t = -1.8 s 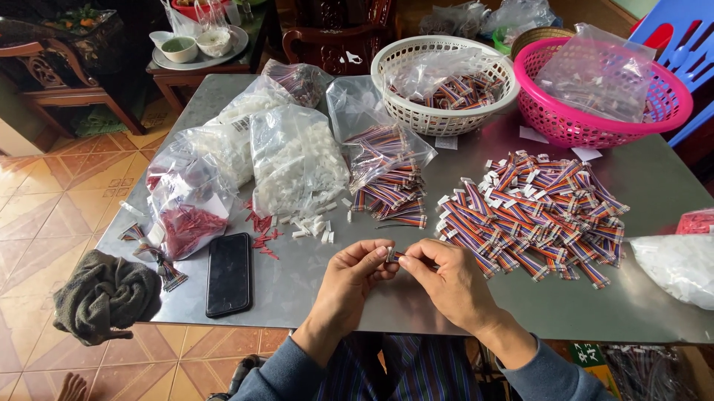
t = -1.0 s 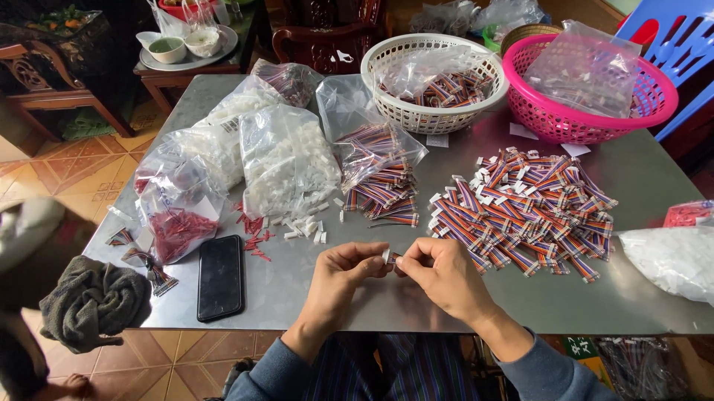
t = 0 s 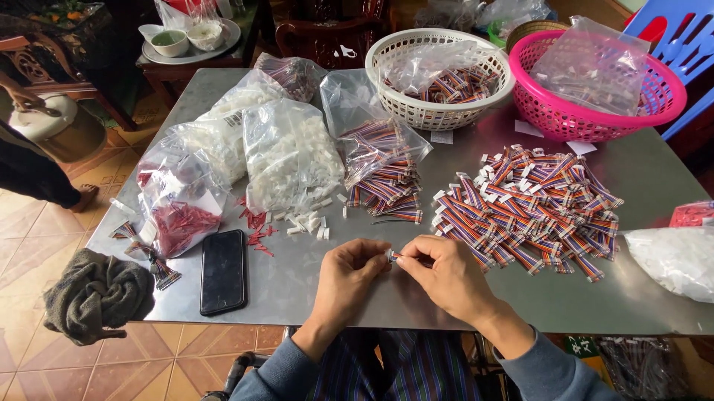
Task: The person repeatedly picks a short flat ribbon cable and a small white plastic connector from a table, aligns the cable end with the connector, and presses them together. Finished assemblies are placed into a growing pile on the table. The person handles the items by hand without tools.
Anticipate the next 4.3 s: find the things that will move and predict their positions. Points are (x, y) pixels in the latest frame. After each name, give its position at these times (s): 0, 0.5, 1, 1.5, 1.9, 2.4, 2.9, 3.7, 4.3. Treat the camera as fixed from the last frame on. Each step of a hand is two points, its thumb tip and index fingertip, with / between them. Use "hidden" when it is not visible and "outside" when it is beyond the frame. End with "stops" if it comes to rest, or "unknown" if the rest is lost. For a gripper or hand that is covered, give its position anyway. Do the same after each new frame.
left hand: (385, 258)/(389, 248) (386, 259)/(392, 249) (385, 258)/(391, 248) (383, 259)/(388, 248) (383, 259)/(389, 249) (385, 260)/(390, 249) (384, 260)/(388, 248) (381, 256)/(385, 246) (380, 244)/(386, 251)
right hand: (401, 254)/(402, 268) (399, 258)/(404, 272) (398, 260)/(401, 270) (399, 262)/(402, 271) (393, 265)/(402, 272) (397, 265)/(404, 272) (395, 262)/(402, 272) (393, 261)/(393, 269) (393, 253)/(391, 265)

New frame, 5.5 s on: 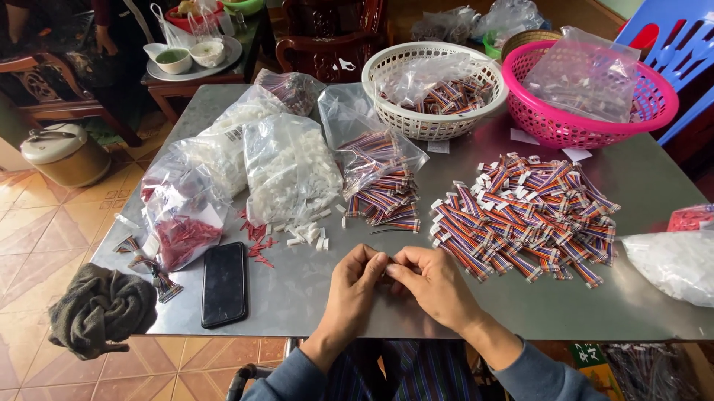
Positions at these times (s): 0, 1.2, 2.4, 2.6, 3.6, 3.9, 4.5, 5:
short multicolored ribbon cable: hidden (393, 245) (375, 230) (399, 238) (408, 262) (398, 288) (403, 293) (388, 269)
left hand: (385, 255)/(382, 272) (376, 250)/(376, 263) (378, 254)/(377, 263) (395, 268)/(395, 275) (401, 281)/(403, 290) (390, 263)/(388, 267) (395, 267)/(393, 269) (382, 260)/(377, 267)
right hand: (386, 265)/(392, 285) (402, 256)/(396, 233) (390, 252)/(381, 246) (390, 259)/(391, 268) (399, 254)/(403, 261) (382, 271)/(390, 285) (383, 274)/(400, 288) (384, 266)/(388, 278)

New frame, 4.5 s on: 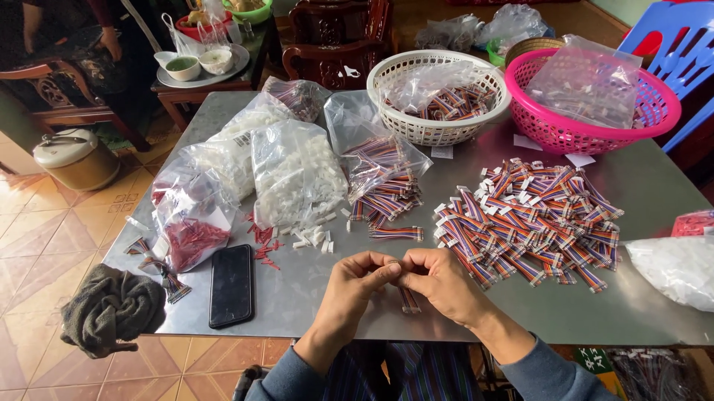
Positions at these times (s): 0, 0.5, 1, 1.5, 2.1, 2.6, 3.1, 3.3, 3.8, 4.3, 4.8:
short multicolored ribbon cable: (407, 293) (393, 270) (406, 249) (404, 255) (402, 257) (400, 261) (404, 269) stops
left hand: (400, 268)/(398, 269) (386, 261)/(382, 268) (345, 254)/(324, 249) (360, 251)/(358, 248) (382, 254)/(387, 246) (383, 256)/(390, 248) (387, 266)/(396, 255) (394, 269)/(396, 255) (389, 270)/(393, 258) stops
right hand: (388, 274)/(405, 289) (389, 267)/(392, 278) (402, 249)/(403, 259) (403, 257)/(406, 269) (402, 258)/(397, 266) (397, 263)/(397, 274) (402, 267)/(407, 283) (401, 269)/(407, 281) (403, 264)/(403, 279) (397, 271)/(403, 281) (396, 275)/(402, 281)

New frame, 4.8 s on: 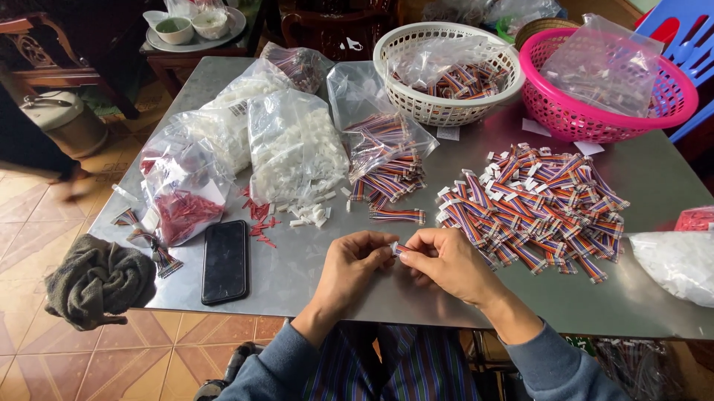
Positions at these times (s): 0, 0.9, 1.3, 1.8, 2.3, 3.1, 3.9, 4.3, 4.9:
short multicolored ribbon cable: (404, 251) (403, 252) (401, 252) (397, 247) (398, 249) (432, 231) hidden hidden hidden
small white plastic connector: (394, 248) (391, 250) (389, 248) (390, 241) (401, 235) (418, 226) hidden hidden hidden
short multicolored ribbon cable: (398, 215) (398, 215) (398, 215) (398, 215) (398, 215) (398, 215) (394, 224) (389, 228) (389, 228)
left hand: (389, 252)/(393, 241) (388, 253)/(394, 241) (384, 252)/(391, 240) (385, 236)/(387, 251) (386, 237)/(385, 256) (374, 229)/(382, 234) (375, 227)/(377, 241) (377, 231)/(379, 237) (403, 250)/(403, 257)
right hand: (398, 257)/(404, 264) (402, 251)/(398, 258) (399, 249)/(393, 256) (394, 250)/(395, 264) (393, 249)/(393, 266) (422, 234)/(425, 243) (413, 229)/(411, 230) (415, 240)/(405, 230) (400, 241)/(401, 245)

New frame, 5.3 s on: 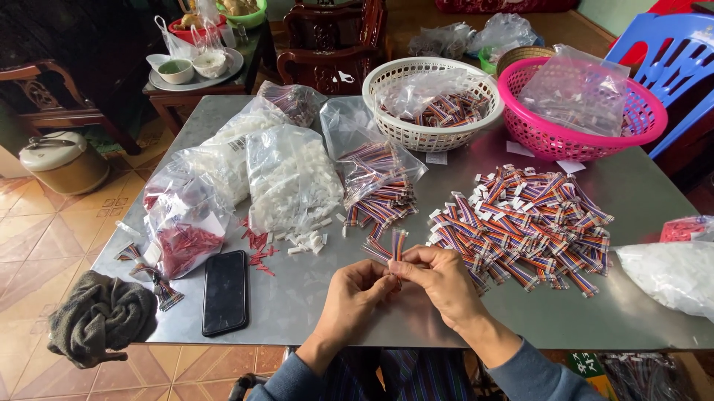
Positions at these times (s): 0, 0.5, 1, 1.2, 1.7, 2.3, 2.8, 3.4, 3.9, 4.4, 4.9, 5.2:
short multicolored ribbon cable: (397, 250) (404, 267) (399, 298) (402, 302) (383, 269) (398, 257) (395, 261) (398, 260) (395, 265) (397, 271) stops
left hand: (395, 275)/(396, 284) (397, 277)/(398, 280) (389, 270)/(387, 274) (395, 274)/(392, 278) (376, 262)/(372, 274) (326, 250)/(321, 253) (379, 265)/(380, 264) (375, 257)/(382, 249) (375, 257)/(382, 252) (382, 265)/(390, 260) (387, 274)/(389, 259) (382, 274)/(387, 262)
right hand: (390, 266)/(390, 272) (397, 258)/(403, 267) (384, 279)/(389, 289) (383, 282)/(406, 295) (381, 272)/(378, 280) (395, 259)/(394, 267) (393, 262)/(387, 269) (397, 262)/(395, 271) (393, 268)/(392, 277) (395, 270)/(398, 286) (392, 274)/(398, 282) (398, 267)/(400, 282)

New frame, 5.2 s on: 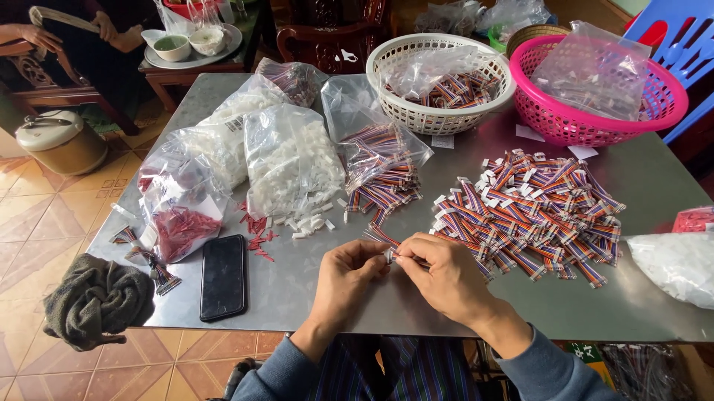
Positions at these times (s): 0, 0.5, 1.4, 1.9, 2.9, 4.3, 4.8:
short multicolored ribbon cable: (402, 257) (401, 260) (398, 260) (396, 258) (403, 264) (437, 234) hidden
small white plastic connector: (389, 255) (390, 258) (388, 258) (387, 256) (382, 252) (421, 227) hidden
left hand: (384, 261)/(389, 248) (384, 262)/(389, 251) (384, 260)/(388, 250) (383, 259)/(388, 249) (380, 242)/(376, 262) (354, 231)/(362, 229) (367, 236)/(369, 252)
right hand: (401, 254)/(403, 270) (395, 267)/(400, 275) (396, 260)/(393, 268) (397, 260)/(400, 268) (390, 249)/(387, 264) (421, 239)/(429, 217) (410, 241)/(405, 227)

